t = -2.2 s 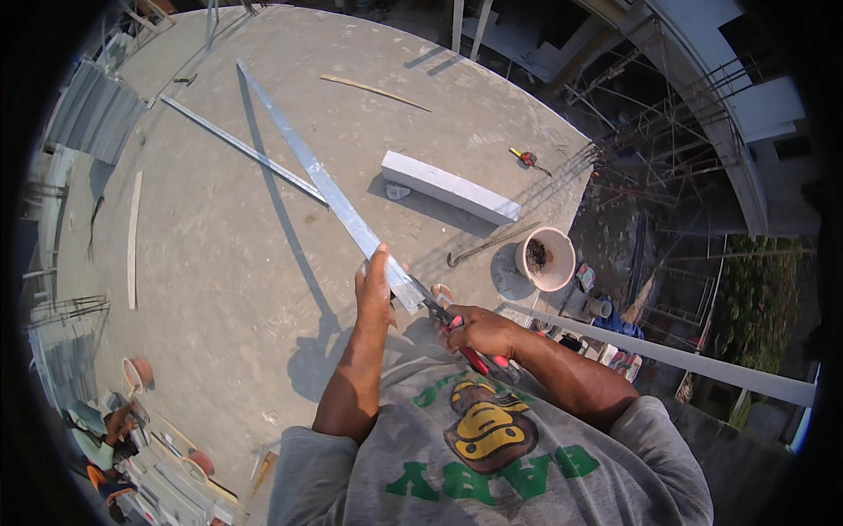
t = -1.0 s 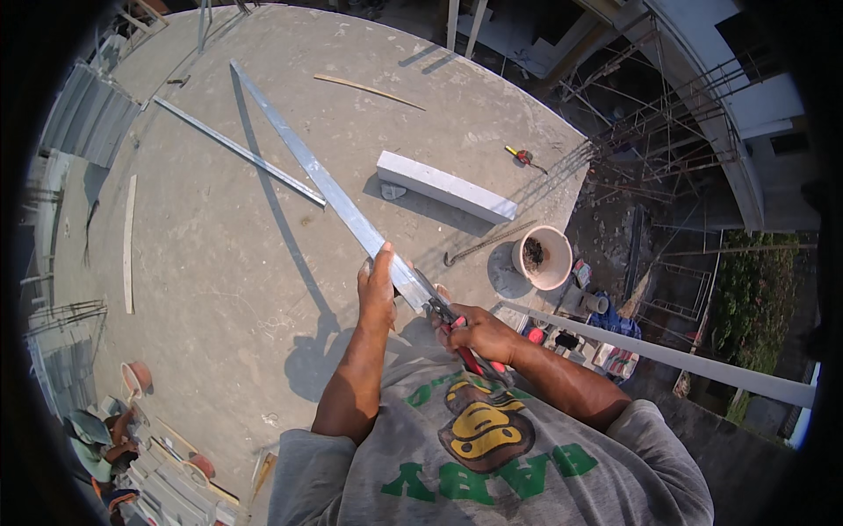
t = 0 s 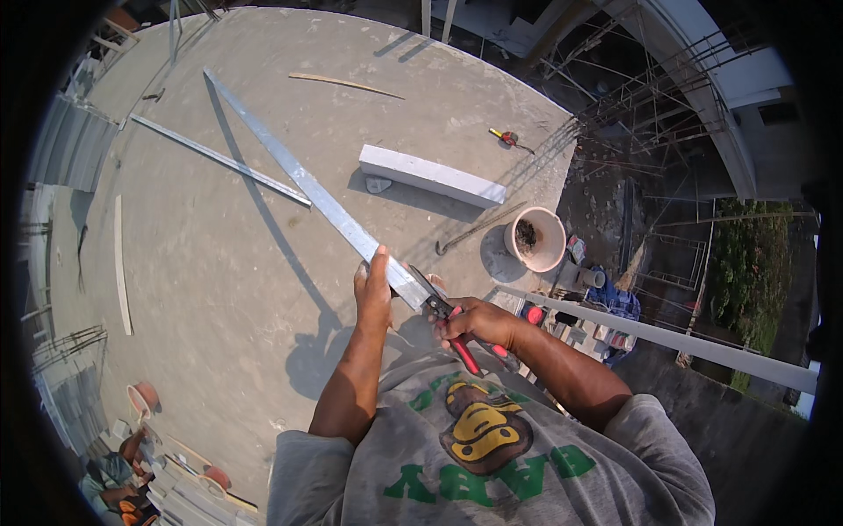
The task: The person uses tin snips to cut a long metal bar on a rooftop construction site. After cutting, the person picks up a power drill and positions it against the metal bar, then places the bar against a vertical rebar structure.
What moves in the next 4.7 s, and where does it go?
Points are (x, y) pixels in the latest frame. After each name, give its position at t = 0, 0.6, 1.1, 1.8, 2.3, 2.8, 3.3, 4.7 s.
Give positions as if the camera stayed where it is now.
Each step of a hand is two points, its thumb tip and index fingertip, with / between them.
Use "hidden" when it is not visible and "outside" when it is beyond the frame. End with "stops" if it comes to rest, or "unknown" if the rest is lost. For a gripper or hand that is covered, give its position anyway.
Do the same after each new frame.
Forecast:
long galvanized square metal bar: (324, 201) (325, 200) (326, 198) (335, 187) (332, 186) (333, 185) (333, 187) (331, 180)
left hand: (380, 249)/(388, 256) (382, 250)/(390, 256) (385, 246)/(392, 252) (394, 229)/(400, 236) (394, 230)/(400, 237) (396, 232)/(401, 237) (395, 233)/(400, 238) (405, 229)/(404, 236)
right hand: (444, 330)/(435, 326) (449, 336)/(437, 326) (455, 329)/(443, 324) (463, 336)/(467, 304) (457, 329)/(461, 301) (458, 328)/(462, 303) (454, 329)/(461, 308) (457, 324)/(468, 310)

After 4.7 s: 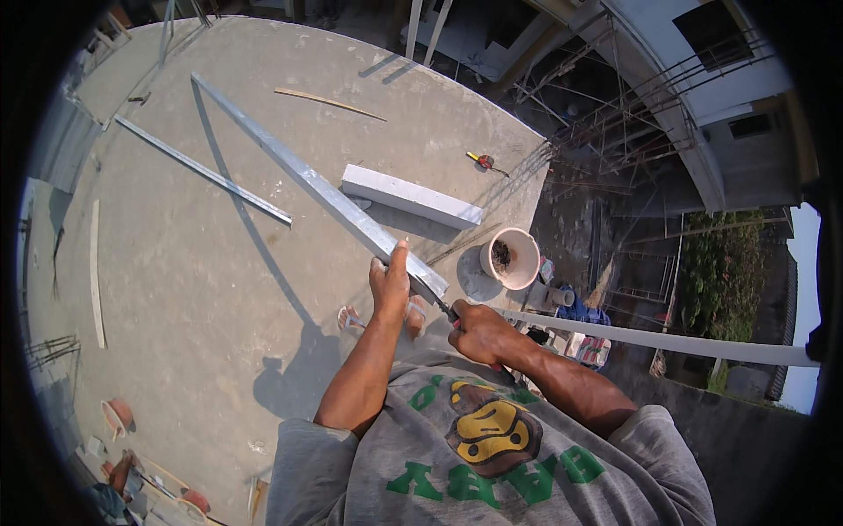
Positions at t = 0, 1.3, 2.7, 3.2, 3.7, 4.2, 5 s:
long galvanized square metal bar: (328, 195) (319, 190) (275, 216) (306, 191) (307, 200) stops
red-handled tin snips: (450, 314) (445, 308) (430, 332) (438, 319) (428, 326) stops
left hand: (400, 244)/(397, 252) (394, 239)/(389, 246) (286, 264)/(326, 242) (339, 240)/(370, 238) (334, 251)/(366, 243) (333, 258)/(360, 251) (343, 260)/(371, 258)
right hand: (454, 333)/(462, 320) (447, 328)/(452, 313) (441, 361)/(420, 345) (437, 345)/(427, 328) (422, 349)/(420, 333) stops

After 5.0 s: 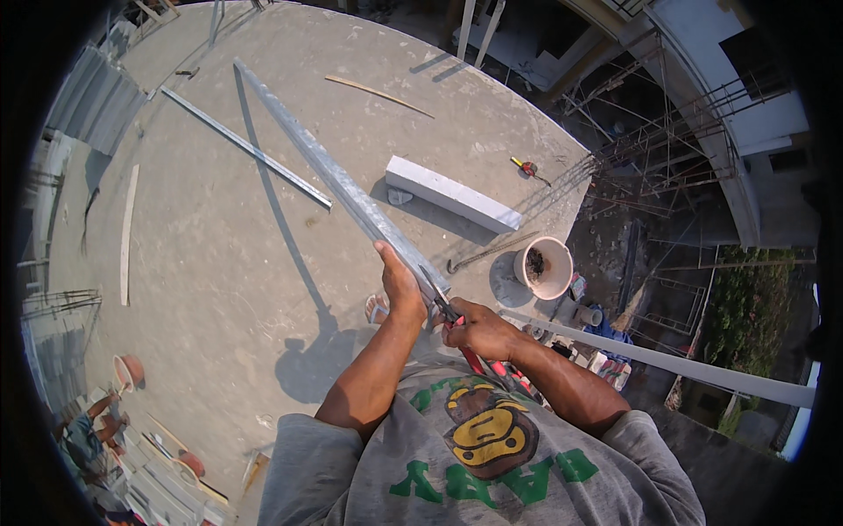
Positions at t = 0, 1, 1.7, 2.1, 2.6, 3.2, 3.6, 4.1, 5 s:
red-handled tin snips: (452, 318) (458, 319) (464, 314) (460, 310) (482, 332) (462, 313) stops
left hand: (376, 245)/(405, 248) (387, 248)/(413, 252) (391, 246)/(411, 246) (389, 246)/(408, 247) (378, 244)/(411, 235) (372, 238)/(413, 233) (375, 241)/(413, 236) (374, 245)/(413, 240) (376, 248)/(418, 241)
right hand: (447, 339)/(447, 327) (453, 336)/(454, 331) (456, 330)/(458, 325) (455, 329)/(462, 329) (479, 353)/(472, 332) (460, 337)/(452, 320) (453, 335)/(447, 323) (454, 331)/(446, 325) (458, 330)/(456, 336)

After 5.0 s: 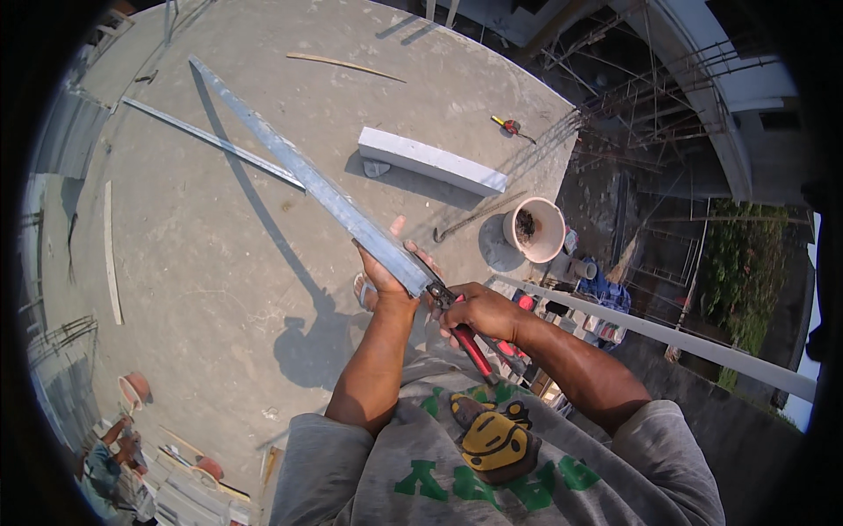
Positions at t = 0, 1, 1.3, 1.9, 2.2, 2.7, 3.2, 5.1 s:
long galvanized square metal bar: (317, 185) (312, 185) (308, 184) (247, 188) (222, 198) (220, 194) (234, 191) (189, 195)
red-handled tin snips: (449, 301) (447, 301) (445, 299) (444, 272) (393, 264) (379, 268) (386, 276) (396, 285)
left hand: (349, 237)/(396, 221) (346, 241)/(397, 224) (343, 242)/(397, 225) (267, 243)/(329, 221) (233, 248)/(286, 226) (232, 247)/(275, 225) (256, 250)/(293, 222) (209, 245)/(247, 230)
right hand: (446, 322)/(445, 327) (444, 319)/(447, 326) (444, 322)/(447, 325) (467, 282)/(438, 240) (424, 260)/(375, 231) (420, 263)/(367, 235) (418, 279)/(378, 258) (418, 305)/(417, 274)

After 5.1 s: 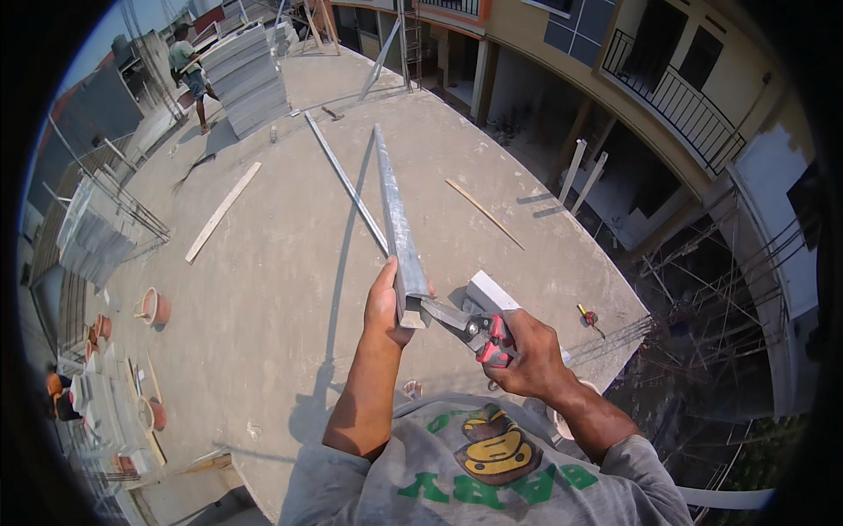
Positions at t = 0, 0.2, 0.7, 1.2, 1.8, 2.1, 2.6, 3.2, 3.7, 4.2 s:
long galvanized square metal bar: (396, 218) (397, 212) (384, 199) (376, 207) (378, 215) (375, 222) (381, 225) (388, 230) (389, 234) (381, 240)
red-handled tin snips: (486, 335) (471, 309) (457, 303) (452, 277) (471, 332) (471, 341) (470, 336) (477, 327) (477, 334) (462, 338)
left hand: (387, 253)/(414, 262) (387, 245)/(413, 254) (379, 236)/(402, 242) (368, 243)/(389, 245) (367, 246)/(402, 252) (359, 257)/(399, 251) (367, 261)/(413, 263) (387, 275)/(411, 276) (392, 285)/(417, 285) (382, 295)/(407, 297)
right hand: (491, 356)/(502, 332) (488, 327)/(494, 300) (462, 315)/(470, 284) (457, 306)/(466, 274) (455, 369)/(463, 329) (458, 372)/(466, 330) (472, 361)/(480, 313) (507, 347)/(494, 299) (497, 361)/(493, 314) (484, 362)/(473, 331)

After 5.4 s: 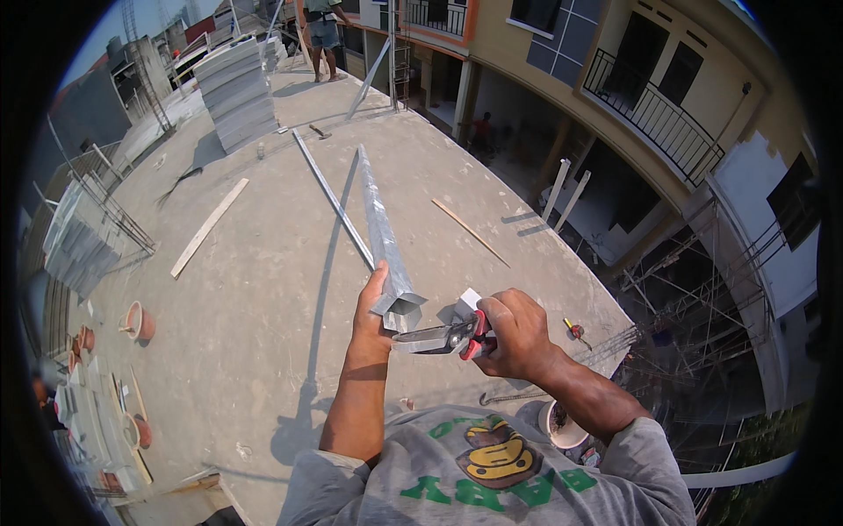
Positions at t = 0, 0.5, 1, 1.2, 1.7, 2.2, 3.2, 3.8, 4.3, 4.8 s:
long galvanized square metal bar: (381, 237) (370, 227) (383, 207) (409, 210) (475, 238) (462, 230) (432, 242) (426, 252) (423, 253) (420, 256)
red-handled tin snips: (469, 335) (460, 299) (477, 317) (497, 335) (559, 361) (548, 302) (514, 328) (509, 340) (504, 344) (504, 349)
left hand: (381, 261)/(398, 266) (369, 260)/(386, 262) (379, 230)/(413, 240) (403, 221)/(441, 242) (499, 265)/(499, 275) (468, 254)/(477, 272) (446, 290)/(455, 303) (440, 301)/(448, 315) (442, 310)/(450, 321) (441, 315)/(448, 327)
right hand: (472, 333)/(477, 300) (457, 318)/(465, 282) (451, 338)/(476, 313) (469, 362)/(486, 329) (549, 384)/(564, 345) (559, 312)/(558, 277) (537, 340)/(514, 305) (530, 351)/(507, 313) (529, 352)/(504, 323) (528, 359)/(503, 349)

